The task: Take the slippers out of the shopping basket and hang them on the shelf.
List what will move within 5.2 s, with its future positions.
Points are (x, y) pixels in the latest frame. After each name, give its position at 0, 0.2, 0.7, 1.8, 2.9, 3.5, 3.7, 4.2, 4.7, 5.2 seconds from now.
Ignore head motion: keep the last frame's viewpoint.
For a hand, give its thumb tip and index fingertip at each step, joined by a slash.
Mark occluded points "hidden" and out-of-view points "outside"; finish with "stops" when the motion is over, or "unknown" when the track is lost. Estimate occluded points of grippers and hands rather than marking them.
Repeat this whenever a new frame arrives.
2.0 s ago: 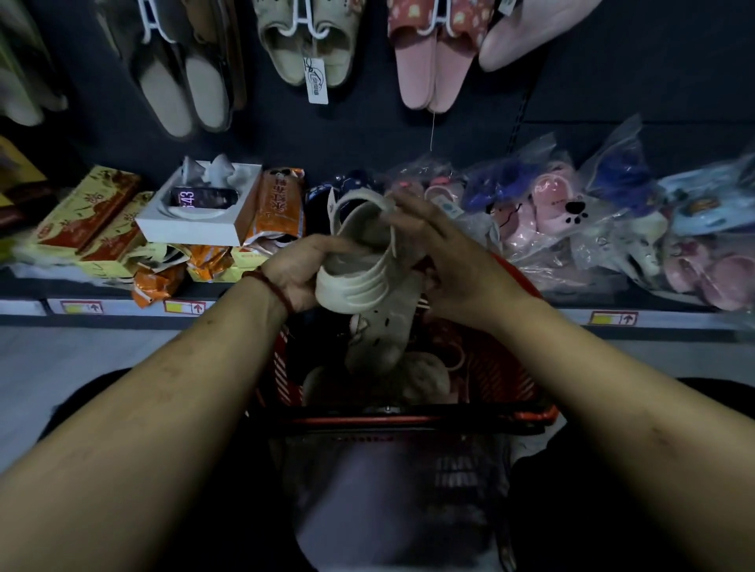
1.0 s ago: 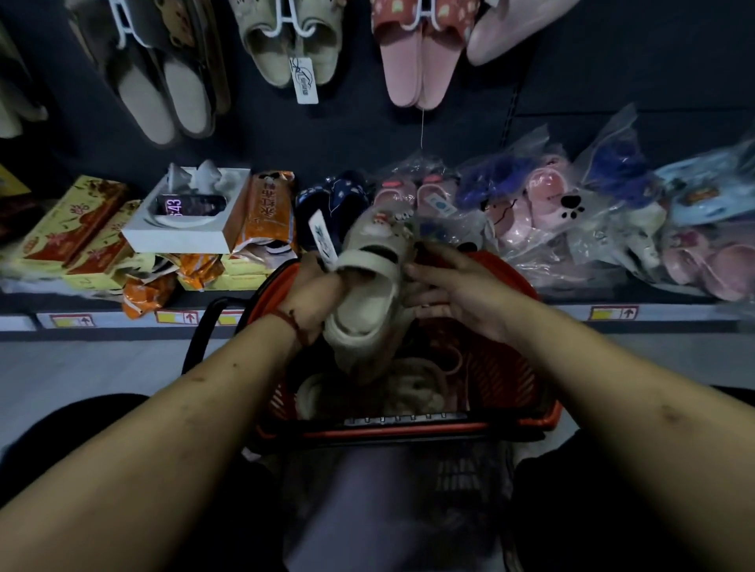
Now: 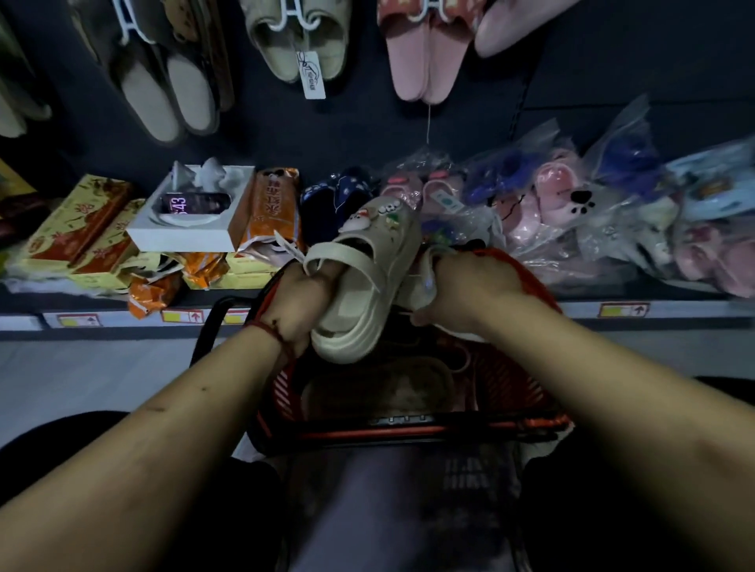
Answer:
cream clog with charms: (366, 277) (368, 283) (388, 335) (393, 336) (403, 341) (402, 338) (403, 341) (402, 340) (352, 355) (336, 361)
cream clog with charms: (431, 285) (458, 248) (439, 326) (455, 359) stops
white plastic shoe hanger: hidden (425, 296) (425, 296) (410, 260) (414, 240) (450, 306) (455, 319) (458, 318) (411, 334) (370, 335)
red shopping basket: (407, 360) (407, 360) (407, 360) (407, 360) (407, 360) (407, 360) (407, 360) (407, 360) (317, 357) (307, 361)
left hand: (347, 253)/(354, 261) (345, 281)/(331, 285) (385, 345)/(363, 330) (387, 352)/(390, 291) (368, 246)/(384, 248) (402, 337)/(379, 315) (396, 335)/(380, 318) (387, 311)/(372, 324) (340, 327)/(323, 346) (230, 353)/(230, 346)
right hand: (411, 318)/(433, 288) (439, 292)/(445, 282) (423, 360)/(420, 350) (445, 256)/(441, 254) (434, 222)/(447, 202) (437, 290)/(456, 297) (445, 304)/(464, 310) (452, 309)/(460, 314) (408, 324)/(425, 330) (370, 326)/(378, 330)

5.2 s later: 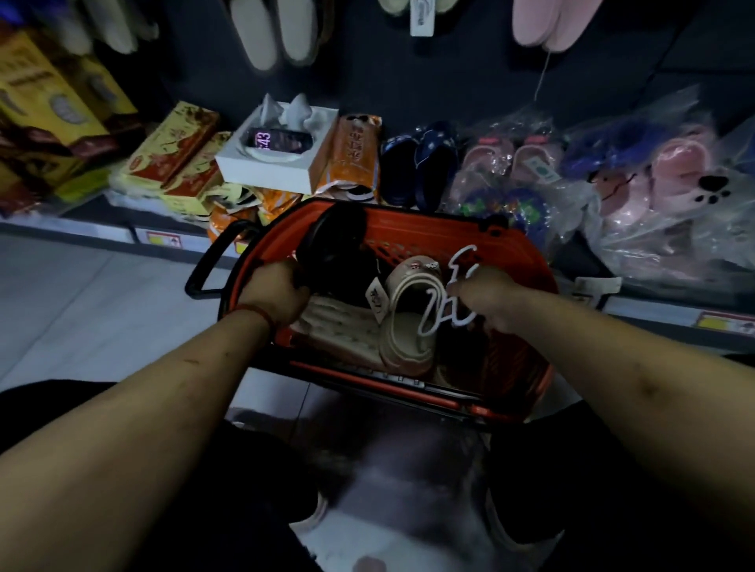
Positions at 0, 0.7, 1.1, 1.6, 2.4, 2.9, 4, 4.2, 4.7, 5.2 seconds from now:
cream clog with charms: (410, 314) (410, 314) (410, 314) (410, 314) (410, 314) (108, 401) outside outside outside outside
cream clog with charms: (460, 348) (460, 348) (460, 348) (460, 348) (460, 348) (460, 348) (460, 348) (460, 348) (460, 348) (168, 371)
white plastic shoe hanger: (451, 295) (450, 307) (450, 307) (450, 307) (450, 307) (114, 370) outside outside outside outside
red shopping basket: (383, 309) (386, 310) (377, 305) (248, 312) (63, 423) (66, 430) stops
left hand: (305, 289)/(304, 283) (279, 308)/(259, 278) (245, 306)/(243, 275) (114, 392)/(72, 344) outside (72, 412)/(37, 412) outside outside outside outside
right hand: (446, 287)/(452, 293) (495, 294)/(523, 273) (507, 304)/(534, 273) (373, 262)/(376, 210) (194, 310)/(182, 261) (121, 354)/(145, 349) outside outside outside (170, 381)/(180, 376)

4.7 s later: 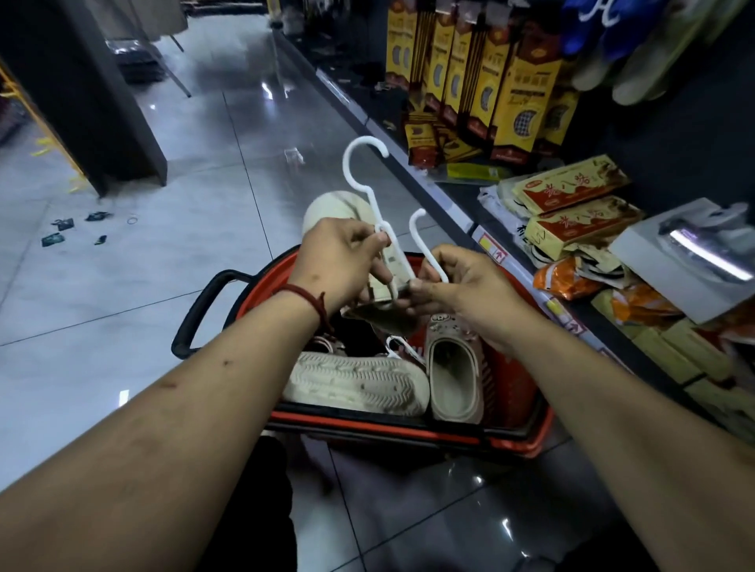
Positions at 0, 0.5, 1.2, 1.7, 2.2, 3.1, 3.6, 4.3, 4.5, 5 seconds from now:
cream clog with charms: (348, 248) (362, 267) (364, 277) (357, 277) (343, 275) outside outside outside outside (562, 158)
cream clog with charms: (454, 368) (449, 364) (466, 255) (448, 253) (433, 280) hidden hidden hidden hidden hidden
white plastic shoe hanger: (387, 230) (371, 239) (398, 264) (391, 264) (381, 261) hidden hidden outside outside outside
left hand: (378, 232)/(383, 250) (363, 240)/(366, 266) (392, 254)/(374, 286) (388, 255)/(372, 279) (373, 245)/(368, 280) unknown
right hand: (411, 290)/(419, 283) (462, 383)/(466, 384) (484, 290)/(509, 252) (473, 295)/(496, 243) (440, 337)/(468, 277) unknown

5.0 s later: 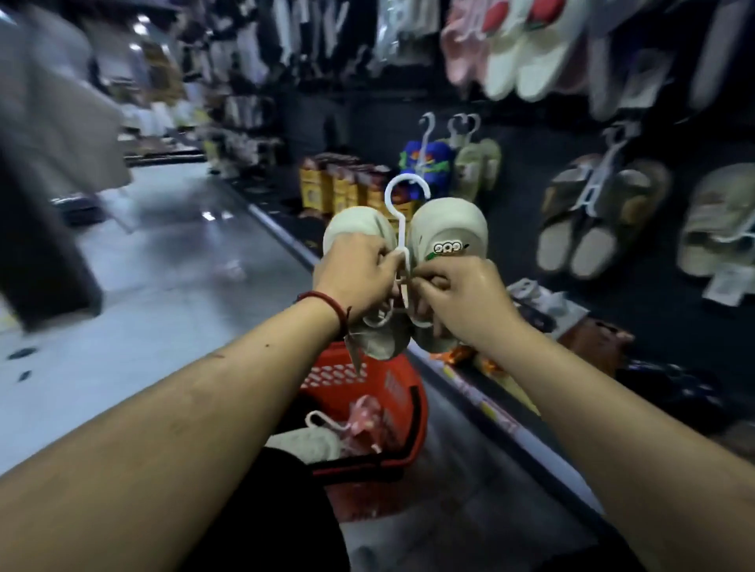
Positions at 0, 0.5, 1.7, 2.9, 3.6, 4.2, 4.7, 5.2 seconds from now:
cream clog with charms: (366, 277) (255, 358) (285, 357) (309, 326) (355, 306) (337, 328) (318, 322) (307, 315)
cream clog with charms: (446, 269) (311, 346) (366, 325) (315, 407) stops
white plastic shoe hanger: (403, 254) (280, 336) (303, 341) (280, 318) (293, 320) (302, 303) (324, 323) (312, 317)
left hand: (404, 248)/(385, 280) (275, 331)/(273, 354) (301, 330)/(289, 347) (284, 337)/(286, 330) (297, 338)/(297, 333) (298, 321)/(308, 315) (310, 325)/(297, 343) (290, 313)/(295, 327)
right hand: (419, 280)/(411, 289) (305, 363)/(332, 334) (366, 307)/(389, 308) (303, 365)/(340, 345) (349, 307)/(349, 317) (348, 317)/(322, 327) (340, 319)/(313, 332) (328, 319)/(316, 332)

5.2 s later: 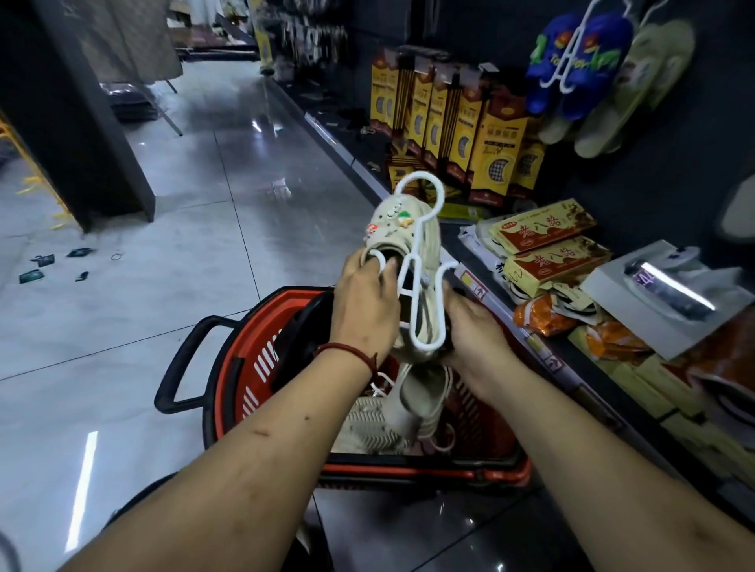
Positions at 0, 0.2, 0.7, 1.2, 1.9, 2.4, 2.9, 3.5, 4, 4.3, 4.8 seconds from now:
cream clog with charms: (407, 265) (389, 254) (409, 263) (433, 272) (401, 310) (391, 335) (349, 316) (351, 337) (352, 323) (378, 358) (387, 371)
cream clog with charms: (418, 399) (418, 399) (418, 399) (418, 399) (418, 399) (418, 399) (403, 391) (422, 370) (471, 307) (466, 295) (462, 302)
white plastic shoe hanger: (414, 269) (403, 266) (451, 270) (485, 266) (422, 282) (402, 292) (354, 285) (354, 289) (338, 275) (387, 304) (416, 324)
left hand: (386, 260)/(387, 279) (378, 258)/(373, 265) (428, 285)/(404, 259) (430, 322)/(423, 292) (416, 247)/(385, 205) (402, 277)/(395, 266) (359, 264)/(359, 267) (354, 263)/(348, 272) (335, 244)/(330, 260) (389, 275)/(379, 290) (430, 301)/(415, 311)
right hand: (439, 275)/(416, 289) (412, 281)/(411, 287) (473, 266)/(466, 294) (508, 271)/(500, 295) (447, 278)/(452, 296) (432, 284)/(435, 300) (420, 377)/(443, 384) (440, 363)/(447, 353) (492, 319)/(505, 306) (487, 307)/(502, 294) (485, 304)/(496, 296)

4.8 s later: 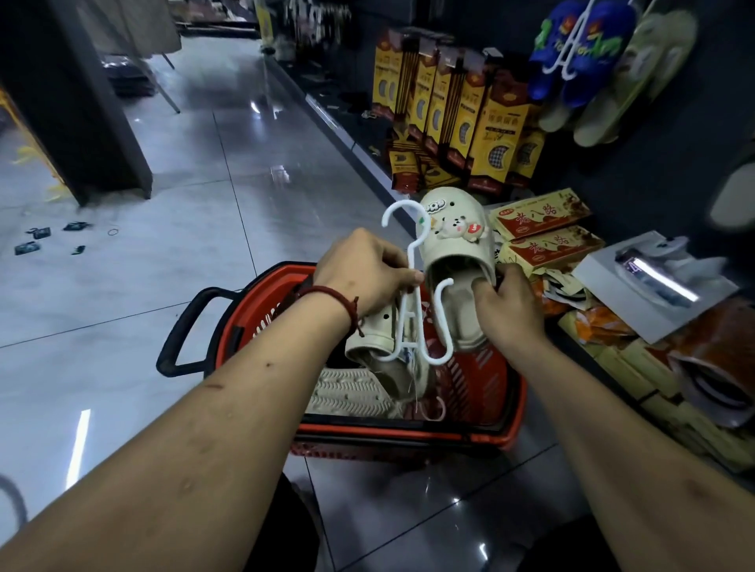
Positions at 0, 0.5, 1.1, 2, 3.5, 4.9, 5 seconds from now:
cream clog with charms: (383, 336) (363, 312) (426, 273) outside outside hidden hidden
cream clog with charms: (458, 265) (432, 265) (574, 279) outside outside hidden hidden
white plastic shoe hanger: (413, 292) (376, 258) (473, 224) outside outside hidden hidden
left hand: (427, 271)/(412, 280) (382, 231)/(373, 246) (496, 197)/(479, 213) outside outside (419, 334)/(414, 285) (390, 347)/(389, 305)
right hand: (479, 278)/(490, 272) (458, 293)/(471, 270) (546, 274)/(564, 215) outside outside (466, 353)/(473, 293) (448, 370)/(457, 312)

